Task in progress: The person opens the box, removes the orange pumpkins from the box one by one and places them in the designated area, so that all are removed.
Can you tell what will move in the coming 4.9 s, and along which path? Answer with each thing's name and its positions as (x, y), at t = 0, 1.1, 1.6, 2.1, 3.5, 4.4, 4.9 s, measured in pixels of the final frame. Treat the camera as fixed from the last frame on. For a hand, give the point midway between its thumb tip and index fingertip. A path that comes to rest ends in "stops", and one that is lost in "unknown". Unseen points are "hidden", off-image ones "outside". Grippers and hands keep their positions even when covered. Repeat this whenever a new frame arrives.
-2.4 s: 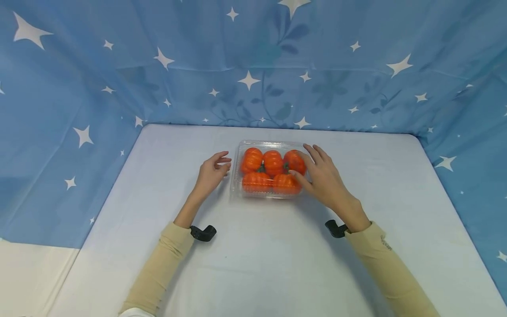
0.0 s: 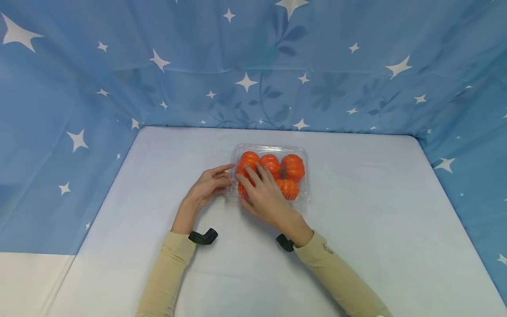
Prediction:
clear plastic clamshell box: (269, 173) (268, 173) (268, 174) (269, 174) (264, 177) (260, 175) (259, 177)
left hand: (236, 173) (234, 173) (235, 173) (236, 173) (229, 180) (224, 179) (224, 179)
right hand: (243, 188) (266, 187) (286, 188) (297, 187) (307, 163) (306, 138) (301, 136)

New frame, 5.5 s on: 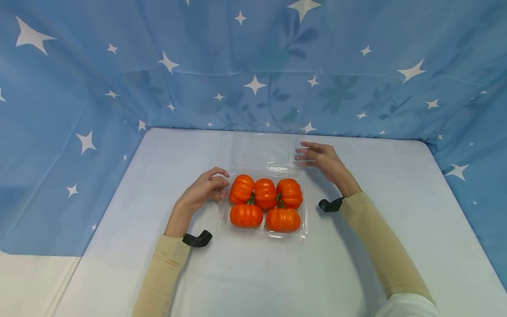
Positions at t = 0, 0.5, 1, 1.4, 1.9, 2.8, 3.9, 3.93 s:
small orange pumpkin: (290, 193) (290, 193) (290, 193) (290, 193) (288, 193) (290, 192) (300, 186) (301, 186)
right hand: (306, 147) (306, 151) (310, 155) (307, 169) (294, 190) (292, 193) (312, 187) (312, 187)

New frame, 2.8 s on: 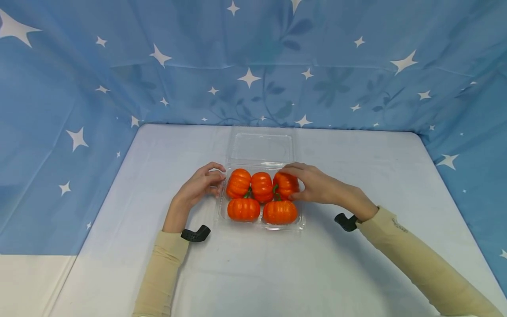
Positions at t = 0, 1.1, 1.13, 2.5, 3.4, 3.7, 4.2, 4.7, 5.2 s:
small orange pumpkin: (286, 185) (296, 178) (297, 178) (317, 153) stops
right hand: (288, 186) (308, 179) (308, 179) (330, 154) (328, 150) (331, 155) (324, 168) (308, 179) (288, 194)

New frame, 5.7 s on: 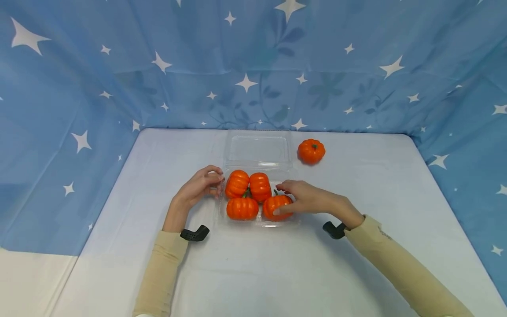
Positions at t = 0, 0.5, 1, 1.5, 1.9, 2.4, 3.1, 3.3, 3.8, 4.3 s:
small orange pumpkin: (278, 208) (278, 208) (279, 207) (284, 204) (287, 198) (299, 186) (317, 175) (323, 172) (337, 167) (340, 157)
right hand: (279, 202) (279, 207) (279, 208) (286, 205) (292, 199) (304, 189) (324, 176) (331, 173) (345, 167) (348, 156)

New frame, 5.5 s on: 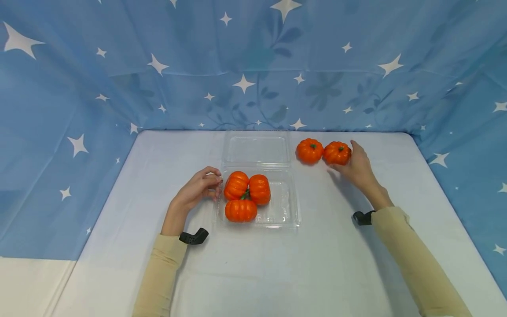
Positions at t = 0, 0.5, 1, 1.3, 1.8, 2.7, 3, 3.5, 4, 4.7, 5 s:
small orange pumpkin: (260, 189) (260, 189) (260, 189) (260, 189) (260, 189) (260, 190) (263, 192) (268, 197) (271, 199) (273, 194) (273, 191)
right hand: (346, 153) (339, 155) (316, 162) (300, 166) (276, 175) (257, 181) (260, 186) (268, 194) (276, 198) (281, 193) (282, 191)

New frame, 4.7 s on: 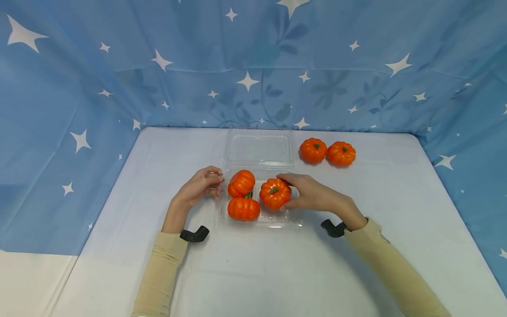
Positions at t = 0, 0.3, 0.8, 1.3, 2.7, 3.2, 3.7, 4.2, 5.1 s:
small orange pumpkin: (275, 194) (275, 190) (283, 185) (295, 175) (316, 167) stops
right hand: (284, 192) (284, 190) (293, 185) (304, 176) (324, 167) (323, 169) (326, 169) (326, 167) (307, 173)

